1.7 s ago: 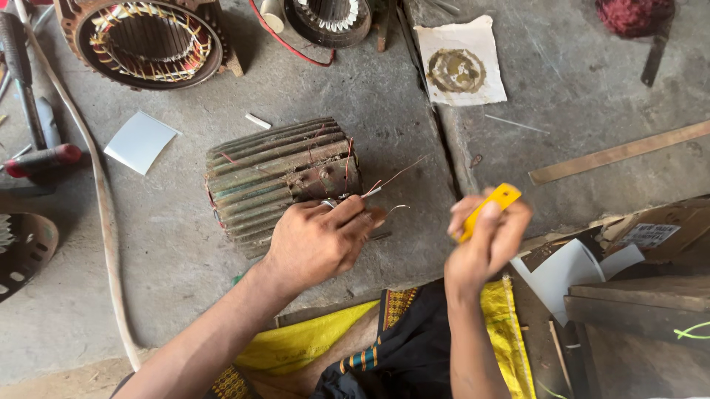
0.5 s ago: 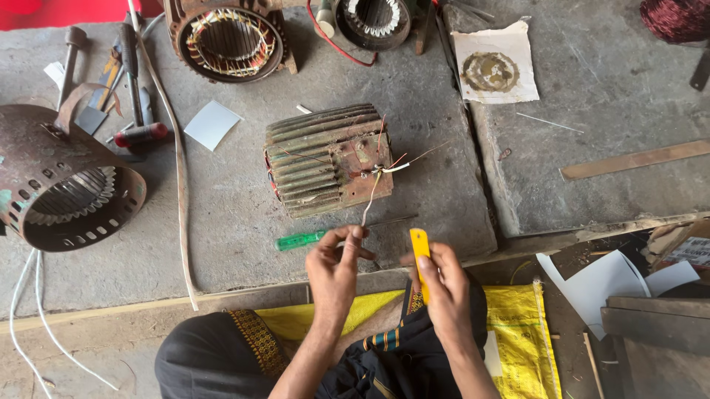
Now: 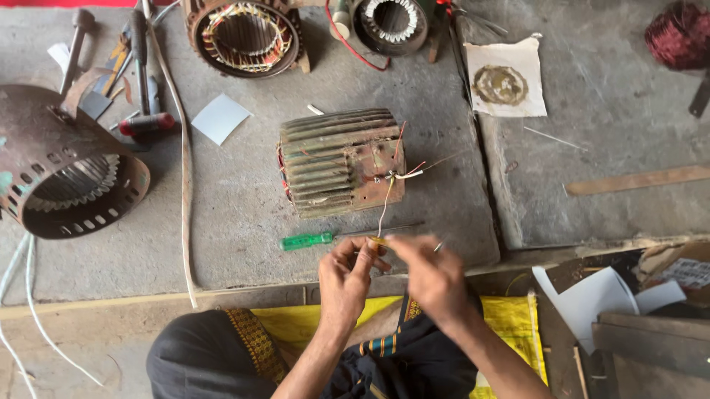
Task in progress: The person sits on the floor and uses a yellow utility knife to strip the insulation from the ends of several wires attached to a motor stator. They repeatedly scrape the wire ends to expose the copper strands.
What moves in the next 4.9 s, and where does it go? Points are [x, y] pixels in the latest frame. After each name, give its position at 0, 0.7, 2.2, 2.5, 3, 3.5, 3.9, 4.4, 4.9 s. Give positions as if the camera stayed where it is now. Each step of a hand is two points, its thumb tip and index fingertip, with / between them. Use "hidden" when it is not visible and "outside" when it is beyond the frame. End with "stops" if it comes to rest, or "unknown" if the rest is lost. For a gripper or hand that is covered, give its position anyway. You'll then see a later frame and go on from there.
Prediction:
yellow utility knife: [397, 243] hidden [408, 244] [413, 247] [437, 246] [408, 228] [411, 227] [414, 227] [548, 334]
thin stator lead wire: [384, 211] [386, 213] [394, 216] [394, 217] [391, 224] [392, 215] [398, 219] [405, 222] [412, 226]
left hand: [374, 241]/[381, 243] [383, 249]/[389, 247] [390, 253]/[389, 241] [391, 255]/[389, 242] [349, 233]/[372, 220] [371, 217]/[386, 200] [378, 213]/[386, 204] [376, 218]/[392, 209] [383, 210]/[395, 208]
right hand: [415, 237]/[396, 224] [421, 222]/[401, 215] [418, 234]/[400, 232] [428, 246]/[411, 238] [411, 261]/[433, 232] [383, 228]/[408, 217] [415, 273]/[425, 272] [406, 222]/[413, 222] [498, 297]/[498, 303]

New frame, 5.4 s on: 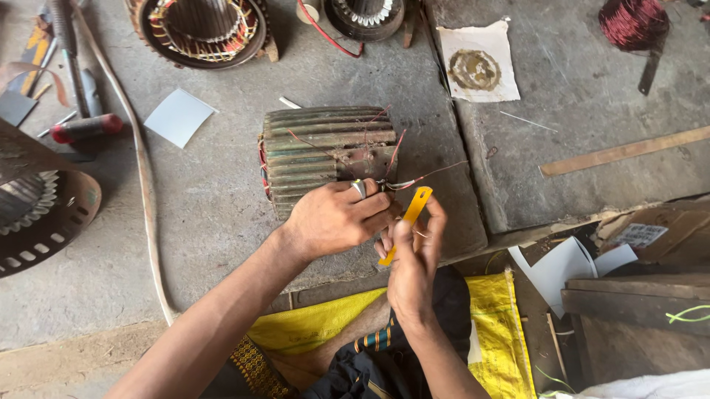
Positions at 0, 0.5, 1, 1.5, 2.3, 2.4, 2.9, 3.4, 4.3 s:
yellow utility knife: [406, 225] [596, 281] [444, 244] [421, 215] [476, 274] [505, 281] [430, 225] [422, 253] [424, 216]
thin stator lead wire: [403, 224] [407, 218] [405, 217] [403, 217] [401, 218] [401, 221] [397, 216] [404, 216] [401, 208]
left hand: [370, 225]/[384, 210] [374, 220]/[390, 207] [373, 220]/[397, 203] [372, 217]/[383, 207] [376, 218]/[390, 201] stops
right hand: [404, 225]/[413, 202] [604, 285]/[601, 277] [439, 251]/[452, 213] [388, 229]/[406, 214] [475, 266]/[467, 269] [479, 288]/[491, 276] [424, 229]/[422, 229] [420, 255]/[446, 224] [420, 213]/[423, 207]

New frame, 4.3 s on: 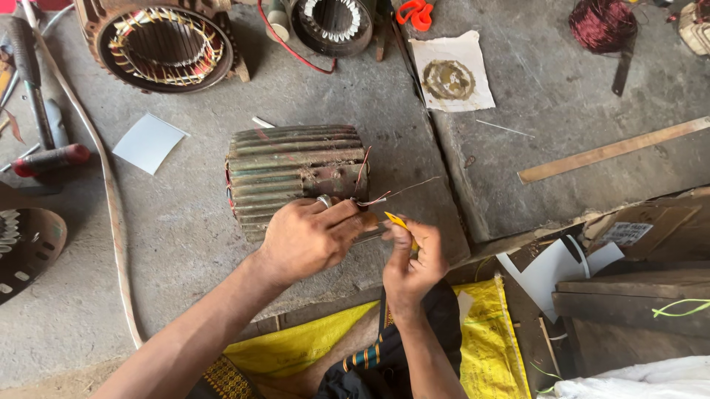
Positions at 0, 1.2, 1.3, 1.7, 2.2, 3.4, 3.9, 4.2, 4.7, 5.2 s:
yellow utility knife: [404, 229] [418, 254] [399, 248] [427, 234] [472, 204] [414, 214] [404, 214] [397, 214] [386, 214] [442, 196]
thin stator lead wire: [378, 224] [382, 213] [383, 212] [384, 211] [380, 215] [385, 225] hidden hidden hidden [378, 212]
left hand: [351, 235]/[368, 216] [371, 228]/[374, 210] [367, 229]/[374, 210] [361, 228]/[376, 209] [360, 231]/[366, 218] [370, 241]/[379, 225] [381, 223]/[401, 182] [318, 236]/[334, 201] [350, 229]/[356, 210] [366, 221]/[378, 207]
right hand: [399, 227]/[402, 220] [412, 257]/[414, 254] [394, 248]/[398, 246] [427, 238]/[436, 242] [466, 216]/[461, 230] [412, 224]/[420, 224] [322, 197]/[330, 196] [239, 206]/[251, 204] [381, 215]/[387, 217] [430, 206]/[433, 208]

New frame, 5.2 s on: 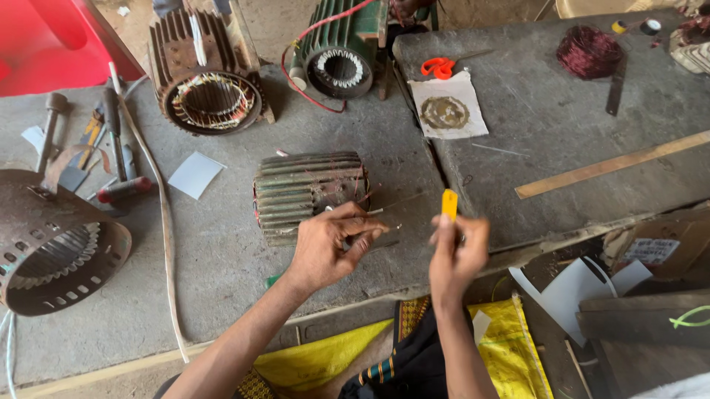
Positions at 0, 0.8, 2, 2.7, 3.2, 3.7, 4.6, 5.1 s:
yellow utility knife: [449, 215] [435, 218] [409, 286] [357, 279] [356, 284] [358, 284] [405, 280] [360, 244]
thin stator lead wire: [385, 229] [383, 234] [351, 231] [350, 236] [352, 236] [355, 235] [350, 235] [354, 219]
left hand: [375, 238]/[384, 225] [368, 242]/[383, 230] [324, 255]/[325, 252] [334, 263]/[340, 267] [341, 266]/[347, 270] [350, 272]/[354, 271] [320, 240]/[322, 233] [356, 225]/[349, 227]
right hand: [439, 225]/[443, 227] [428, 228]/[432, 232] [408, 291]/[411, 294] [364, 285]/[357, 271] [376, 281]/[365, 270] [385, 284]/[365, 270] [403, 282]/[404, 271] [328, 257]/[354, 238]

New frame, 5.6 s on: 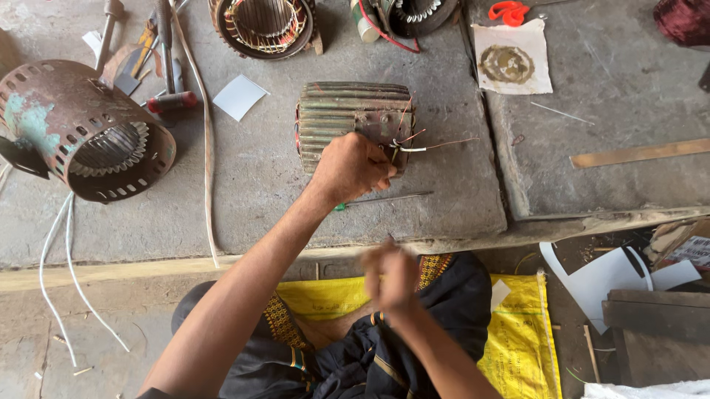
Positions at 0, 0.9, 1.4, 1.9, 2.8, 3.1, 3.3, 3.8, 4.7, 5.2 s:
yellow utility knife: [393, 229] [395, 301] [403, 212] [409, 188] [423, 185] [424, 302] [417, 203] [421, 271] [464, 354] [483, 265]
thin stator lead wire: [393, 172] [394, 187] [393, 175] [394, 173] [385, 175] [380, 171] [384, 174] [369, 166] [359, 202] [353, 225]
left hand: [390, 170]/[389, 173] [395, 169]/[393, 172] [396, 167]/[394, 166] [397, 164]/[395, 166] [399, 165]/[398, 161] [399, 163]/[396, 160] [401, 166]/[398, 162] [400, 162]/[398, 160] [406, 163]/[400, 155] outside/[372, 387]
right hand: [378, 243]/[386, 246] [374, 266]/[400, 256] [394, 214]/[406, 216] [387, 206]/[412, 185] [400, 197]/[417, 189] [414, 297]/[421, 291] [395, 240]/[415, 207] [415, 265]/[425, 265] [460, 344]/[458, 343] [469, 280]/[485, 266]

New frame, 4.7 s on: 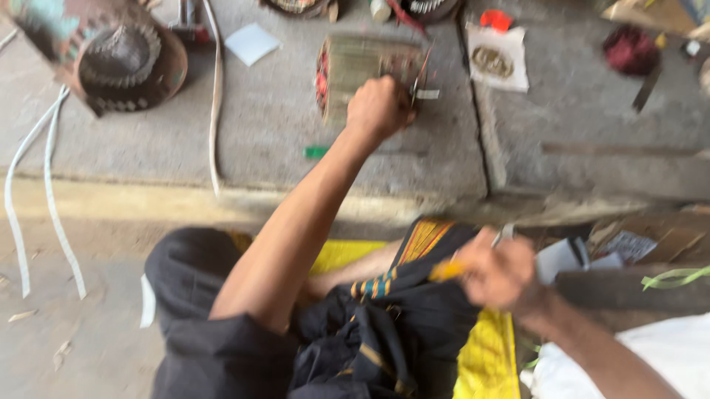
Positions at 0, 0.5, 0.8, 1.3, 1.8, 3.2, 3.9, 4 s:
yellow utility knife: [464, 266] [481, 194] [503, 162] [486, 170] [470, 177] [489, 233] [454, 156] [465, 182]
thin stator lead wire: [405, 99] [403, 117] [403, 117] [403, 117] [401, 115] [398, 113] stops
left hand: [412, 117]/[407, 110] [354, 353]/[352, 335] [353, 371]/[351, 363] [363, 310]/[358, 281] [402, 141]/[414, 132] stops
right hand: [459, 260]/[460, 254] [470, 206]/[482, 197] [486, 172]/[510, 165] [573, 316]/[595, 294] [448, 202]/[466, 161] [468, 251]/[470, 238] [442, 169]/[442, 158] [459, 194]/[455, 179]

